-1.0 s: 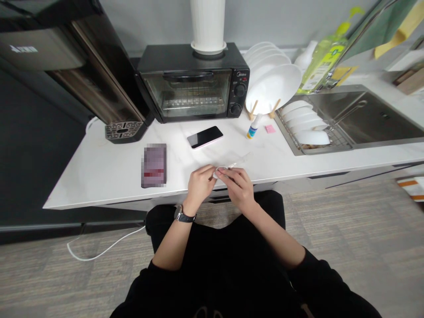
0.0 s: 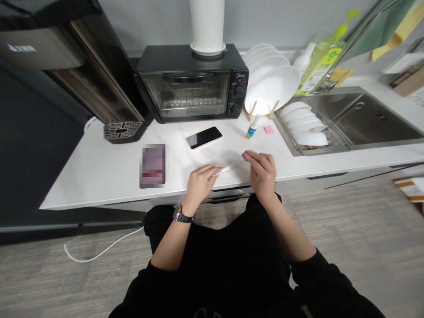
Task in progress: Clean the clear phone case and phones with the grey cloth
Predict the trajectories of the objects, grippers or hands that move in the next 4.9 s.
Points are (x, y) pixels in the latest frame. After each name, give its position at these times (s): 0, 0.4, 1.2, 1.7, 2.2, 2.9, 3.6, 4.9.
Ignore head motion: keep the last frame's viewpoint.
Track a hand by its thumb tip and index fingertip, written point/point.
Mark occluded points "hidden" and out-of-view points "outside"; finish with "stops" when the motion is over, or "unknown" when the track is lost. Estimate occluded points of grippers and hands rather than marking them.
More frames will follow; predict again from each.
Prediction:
small grey cloth: (245, 157) (213, 176) (210, 178) (247, 159) (224, 170) (223, 170) (214, 175) (243, 163)
left hand: (219, 172)/(223, 171) (213, 173)/(218, 178) (213, 173)/(218, 178) (219, 172)/(222, 172) (216, 172)/(219, 176) (217, 173)/(219, 177) (214, 172)/(216, 177) (220, 173)/(223, 171)
right hand: (248, 163)/(240, 153) (220, 182)/(211, 173) (220, 181)/(210, 173) (252, 162)/(243, 153) (233, 173)/(223, 165) (234, 173)/(225, 164) (225, 178)/(215, 170) (252, 164)/(244, 157)

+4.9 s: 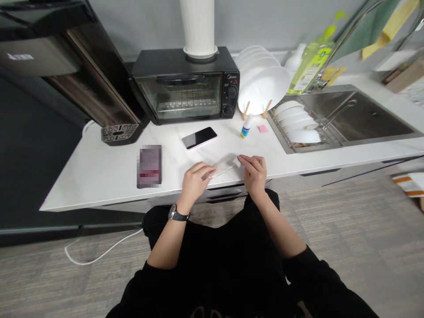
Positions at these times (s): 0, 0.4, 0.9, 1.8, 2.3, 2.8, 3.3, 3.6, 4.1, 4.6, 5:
small grey cloth: (237, 162) (244, 155) (218, 165) (212, 167) (207, 171) (220, 159) (221, 160) (218, 161) (219, 160) (210, 169) (222, 160)
left hand: (215, 171)/(218, 170) (212, 161)/(212, 160) (216, 164)/(222, 163) (212, 165)/(219, 163) (212, 165)/(218, 163) (214, 164)/(219, 171) (215, 165)/(220, 167) (214, 164)/(219, 167) (215, 165)/(219, 169) (211, 166)/(219, 163) (216, 164)/(219, 169)
right hand: (246, 162)/(237, 156) (253, 156)/(245, 149) (230, 166)/(217, 157) (229, 168)/(217, 158) (224, 173)/(212, 163) (234, 164)/(224, 152) (235, 164)/(223, 153) (232, 167)/(221, 155) (233, 165)/(223, 153) (224, 173)/(215, 162) (236, 164)/(226, 152)

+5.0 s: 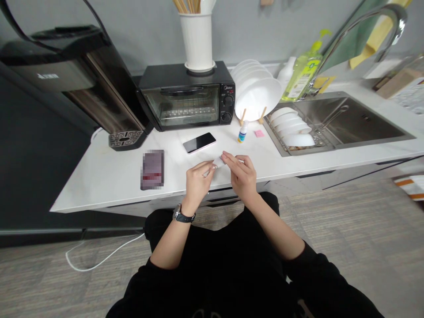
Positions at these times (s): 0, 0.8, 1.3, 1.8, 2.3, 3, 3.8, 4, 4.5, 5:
small grey cloth: (219, 162) (218, 162) (216, 164) (206, 171) (217, 165) (230, 167) (228, 161) (217, 163) (221, 168) (203, 170)
left hand: (214, 165)/(217, 171) (214, 166)/(218, 170) (212, 166)/(218, 168) (211, 168)/(217, 165) (214, 168)/(220, 168) (220, 176)/(220, 163) (212, 180)/(202, 150) (211, 181)/(199, 149) (212, 180)/(201, 151) (207, 177)/(201, 152)
right hand: (233, 165)/(222, 154) (231, 168)/(222, 157) (229, 168)/(220, 157) (221, 175)/(210, 165) (228, 170)/(219, 159) (235, 166)/(227, 161) (228, 162)/(221, 160) (218, 164)/(211, 159) (227, 172)/(217, 169) (211, 170)/(204, 162)

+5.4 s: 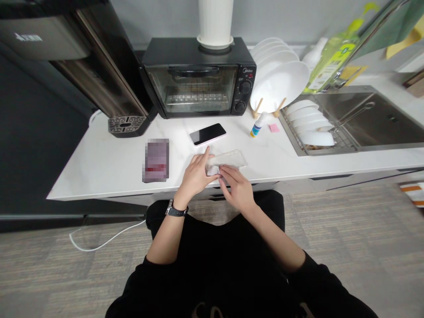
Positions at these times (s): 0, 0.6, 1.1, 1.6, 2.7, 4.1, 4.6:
small grey cloth: (215, 170) (216, 161) (225, 172) (225, 157) (243, 156) (240, 154) (239, 152)
right hand: (221, 181)/(216, 170) (215, 169)/(220, 154) (222, 183)/(221, 168) (217, 166)/(223, 152) (216, 167)/(230, 150) (220, 170)/(235, 148) (231, 159)/(226, 148)

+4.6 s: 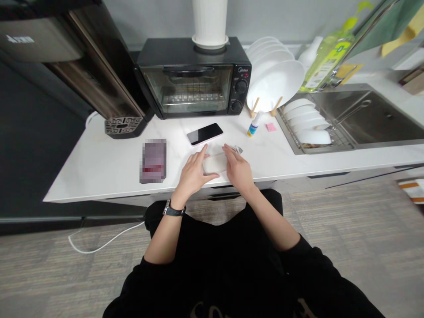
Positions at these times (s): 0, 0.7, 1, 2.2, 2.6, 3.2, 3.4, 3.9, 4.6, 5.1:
small grey cloth: (236, 151) (209, 162) (210, 168) (210, 167) (236, 161) (208, 167) (207, 166) (236, 160) (206, 167) (230, 169)
right hand: (228, 159)/(223, 148) (210, 163)/(208, 163) (212, 170)/(211, 170) (211, 169)/(211, 169) (236, 159)/(235, 160) (208, 162)/(207, 165) (206, 169)/(207, 173) (235, 159)/(235, 161) (206, 164)/(205, 167) (227, 165)/(228, 168)

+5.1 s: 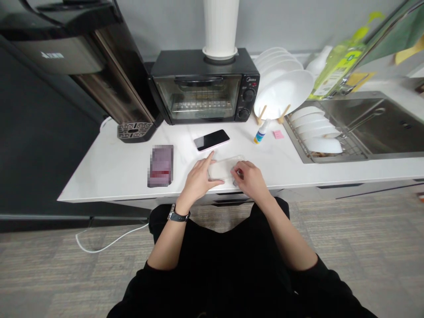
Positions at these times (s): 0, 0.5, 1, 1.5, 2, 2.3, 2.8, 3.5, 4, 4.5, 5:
small grey cloth: (236, 176) (232, 163) (220, 176) (241, 165) (213, 174) (215, 177) (244, 169) (216, 177) (242, 170) (213, 177) (236, 174)
left hand: (222, 182)/(215, 151) (222, 182)/(215, 151) (216, 179)/(215, 152) (221, 182)/(215, 152) (215, 178)/(215, 151) (215, 178)/(215, 151) (222, 184)/(216, 151) (215, 179)/(217, 150) (224, 185)/(218, 151) (217, 179)/(217, 151) (223, 184)/(217, 151)
right hand: (233, 172)/(234, 175) (230, 160)/(230, 162) (218, 174)/(217, 176) (239, 161)/(239, 164) (215, 168)/(213, 170) (213, 175)/(213, 178) (241, 165)/(241, 168) (214, 175)/(214, 179) (239, 165)/(240, 169) (215, 170)/(212, 171) (232, 171)/(234, 175)

